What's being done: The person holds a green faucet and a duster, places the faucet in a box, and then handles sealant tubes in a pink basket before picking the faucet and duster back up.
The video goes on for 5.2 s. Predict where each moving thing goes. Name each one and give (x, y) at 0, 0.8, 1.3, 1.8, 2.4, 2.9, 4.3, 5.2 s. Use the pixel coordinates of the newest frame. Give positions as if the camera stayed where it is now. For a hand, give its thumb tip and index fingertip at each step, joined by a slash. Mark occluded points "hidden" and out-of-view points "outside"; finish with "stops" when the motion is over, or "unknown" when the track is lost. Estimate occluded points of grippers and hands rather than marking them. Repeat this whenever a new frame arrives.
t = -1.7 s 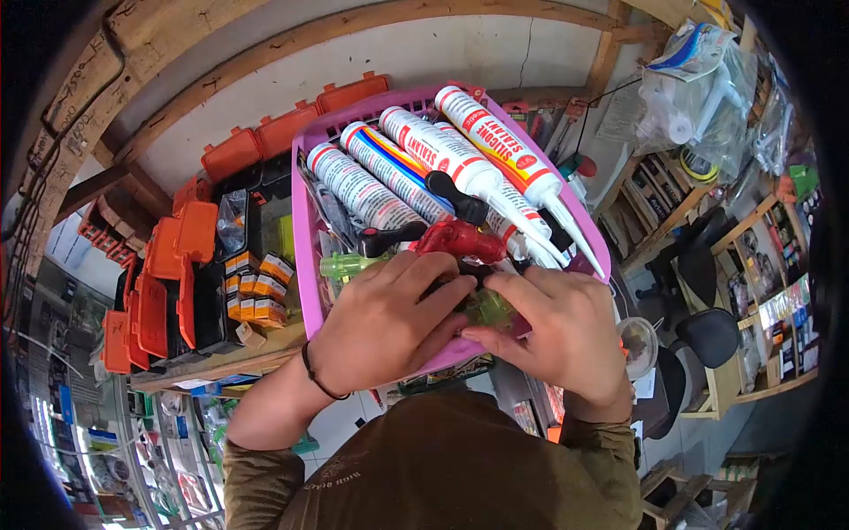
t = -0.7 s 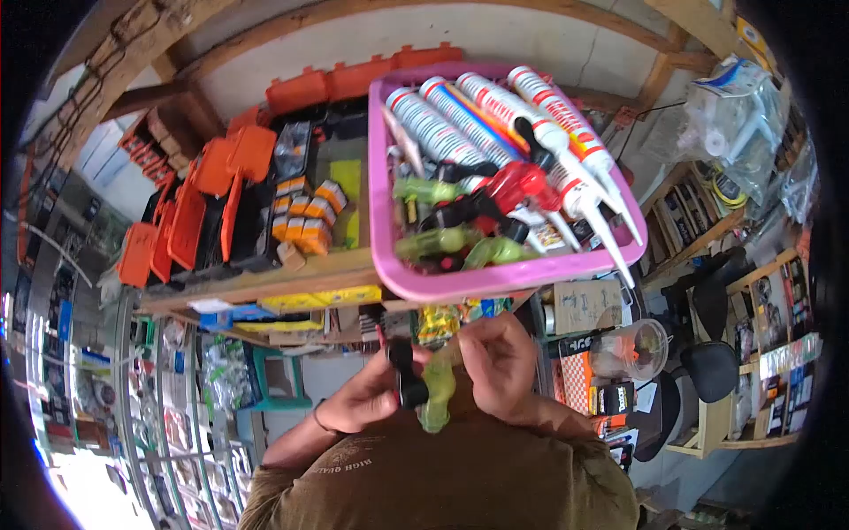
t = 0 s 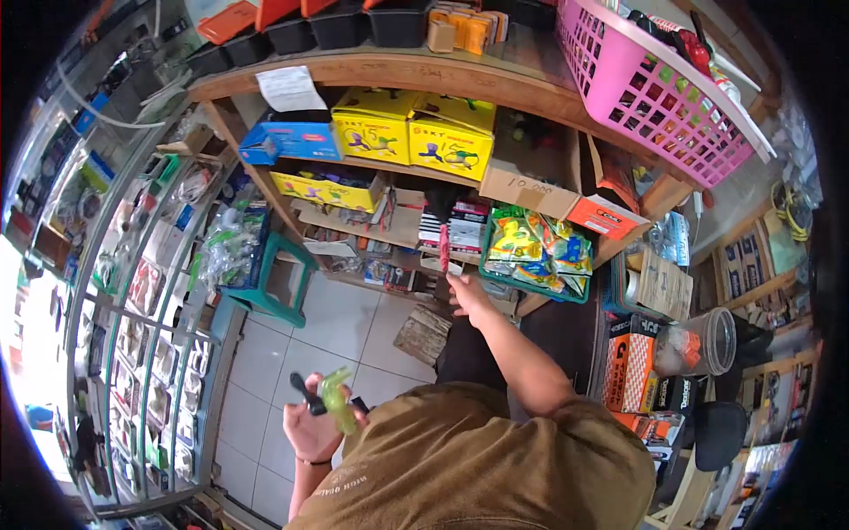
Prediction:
green faucet with black handle: (334, 397) (384, 377) (381, 359) (377, 338) (349, 328) (360, 326) (374, 326) (374, 338)
blue-black feather duster with pink handle: (442, 208) (440, 313) (433, 377) (487, 367) (431, 373) (417, 376) (461, 366) (375, 441)
left hand: (301, 401)/(321, 374) (363, 365)/(385, 351) (410, 329)/(436, 325) (341, 328)/(379, 314) (306, 328)/(343, 290) (317, 321)/(356, 291) (323, 317)/(370, 290) (327, 329)/(370, 300)
right hand: (447, 271)/(448, 283) (501, 414)/(491, 404) (480, 456)/(461, 440) (485, 407)/(472, 417) (449, 426)/(452, 445) (449, 427)/(453, 446) (469, 422)/(471, 445) (445, 458)/(452, 457)

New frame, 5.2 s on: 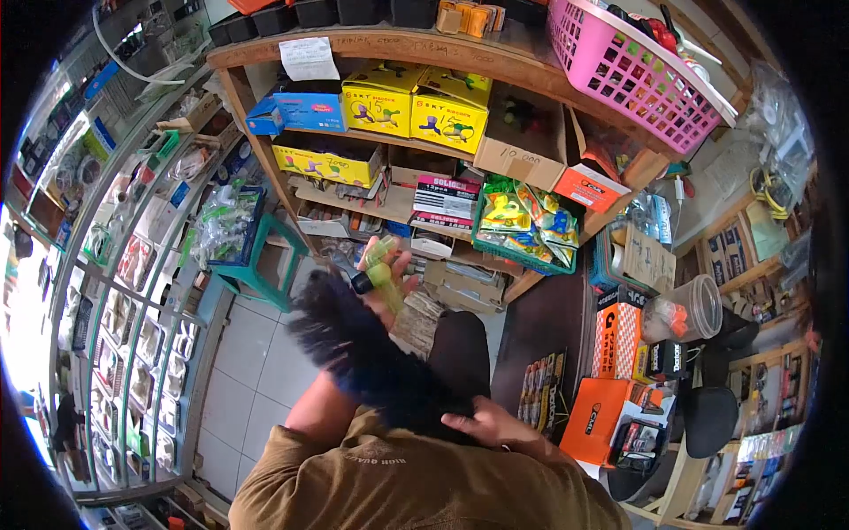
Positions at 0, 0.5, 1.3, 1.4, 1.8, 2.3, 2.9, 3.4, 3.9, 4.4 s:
green faucet with black handle: (379, 273) (370, 278) (371, 252) (370, 257) (364, 275) (355, 275) (373, 278) (350, 269) (376, 275) (335, 265)
blue-black feather duster with pink handle: (381, 371) (379, 375) (398, 351) (394, 349) (439, 305) (426, 309) (432, 321) (428, 315) (438, 303) (418, 315)
left hand: (334, 262)/(377, 237) (321, 267)/(365, 237) (317, 271)/(361, 242) (319, 271)/(359, 242) (316, 264)/(362, 237) (316, 265)/(363, 240) (330, 265)/(371, 240) (341, 261)/(371, 236) (328, 263)/(367, 238) (323, 263)/(363, 240)
right hand: (449, 405)/(454, 410) (450, 411)/(458, 416) (445, 401)/(455, 411) (449, 399)/(459, 410) (445, 391)/(448, 406) (452, 383)/(449, 393) (455, 384)/(455, 400) (453, 387)/(464, 406) (461, 371)/(464, 398) (450, 378)/(457, 401)

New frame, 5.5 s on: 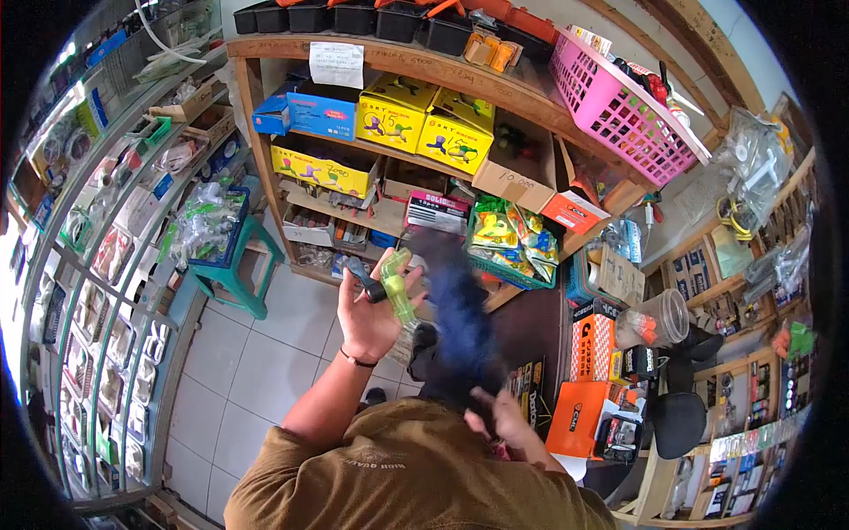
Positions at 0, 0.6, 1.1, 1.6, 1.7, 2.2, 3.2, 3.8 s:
green faucet with black handle: (394, 285) (416, 287) hidden hidden hidden (512, 296) (511, 277) (509, 286)
blue-black feather duster with pink handle: (462, 329) (412, 374) (480, 332) (522, 349) (523, 342) (544, 327) (500, 345) (541, 319)
left hand: (346, 269)/(391, 249) (379, 274)/(416, 259) (425, 259)/(460, 246) (498, 276)/(534, 264) (510, 279)/(536, 263) (484, 276)/(519, 260) (481, 261)/(509, 256) (471, 260)/(511, 250)
right hand: (478, 389)/(474, 412) (453, 428)/(474, 434) (512, 391)/(504, 409) (539, 408)/(526, 406) (542, 405)/(524, 405) (533, 398)/(520, 406) (530, 371)/(520, 385) (532, 379)/(525, 392)

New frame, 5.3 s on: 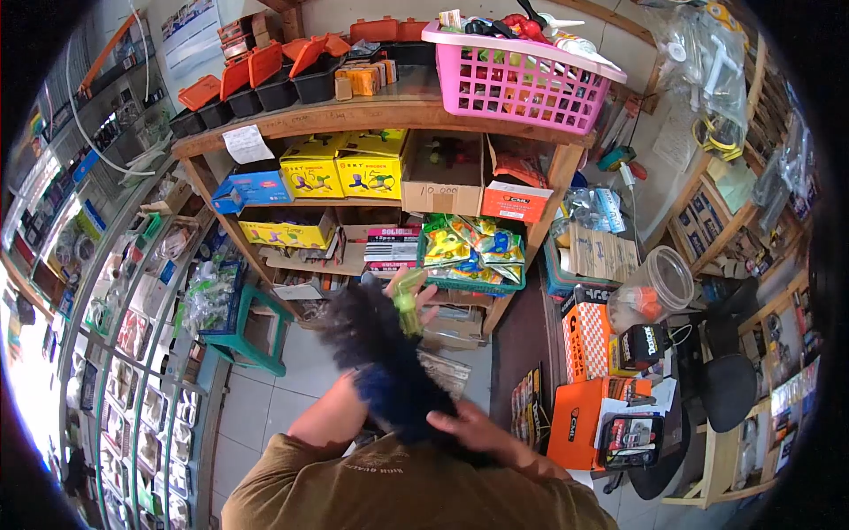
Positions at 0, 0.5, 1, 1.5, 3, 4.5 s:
green faucet with black handle: (407, 299) (393, 308) (393, 312) hidden (404, 312) (376, 325)
blue-black feather duster with pink handle: (394, 376) (444, 344) (445, 341) (428, 348) (401, 388) (435, 354)
left hand: (364, 285)/(402, 264) (359, 288)/(407, 270) (349, 300)/(394, 281) (360, 297)/(405, 276) (369, 307)/(402, 286) (340, 309)/(389, 288)
right hand: (433, 399)/(434, 399) (463, 403)/(451, 418) (462, 397)/(453, 416) (448, 400)/(442, 410) (445, 406)/(443, 403) (452, 405)/(446, 399)

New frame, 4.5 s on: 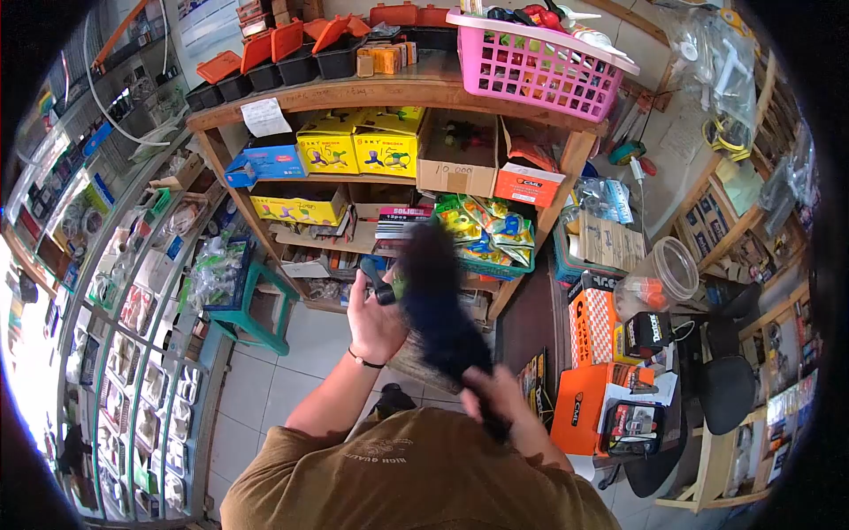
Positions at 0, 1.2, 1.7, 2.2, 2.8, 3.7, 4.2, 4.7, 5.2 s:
green faucet with black handle: (391, 291) (399, 298) (414, 294) (421, 297) (409, 297) (392, 298) (407, 298) (402, 301) (398, 303)
blue-black feather duster with pink handle: (447, 325) (451, 330) (409, 366) (391, 384) (425, 348) (450, 329) (467, 320) (443, 334) (395, 381)
left hand: (356, 274)/(406, 256) (358, 278)/(405, 260) (365, 279)/(413, 262) (373, 275)/(426, 262) (366, 273)/(418, 260) (366, 275)/(415, 262) (361, 276)/(412, 261) (371, 282)/(410, 266) (351, 291)/(395, 271)
right hand: (463, 376)/(456, 371) (458, 386)/(452, 383) (447, 400)/(442, 385) (441, 408)/(438, 380) (447, 398)/(442, 376) (455, 384)/(451, 379) (459, 378)/(454, 384) (457, 381)/(451, 381) (444, 399)/(441, 398)

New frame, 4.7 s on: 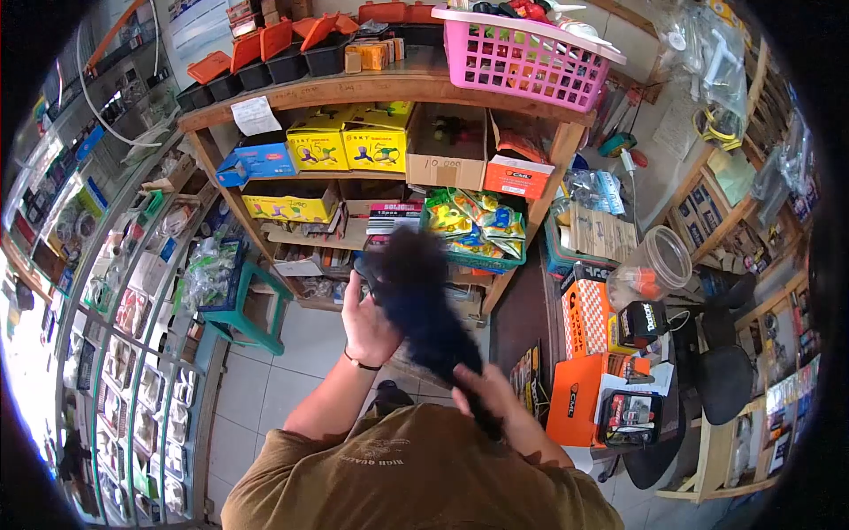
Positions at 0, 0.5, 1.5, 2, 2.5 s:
green faucet with black handle: (392, 293) (388, 296) (311, 274) (315, 280) (285, 284)
blue-black feather duster with pink handle: (434, 326) (388, 374) (380, 317) (372, 316) (340, 325)
left hand: (360, 274)/(399, 258) (341, 284)/(385, 264) (276, 259)/(319, 246) (291, 263)/(321, 247) (266, 271)/(302, 257)
right hand: (449, 372)/(444, 374) (437, 392)/(434, 391) (359, 372)/(365, 374) (362, 374)/(361, 384) (341, 369)/(343, 380)

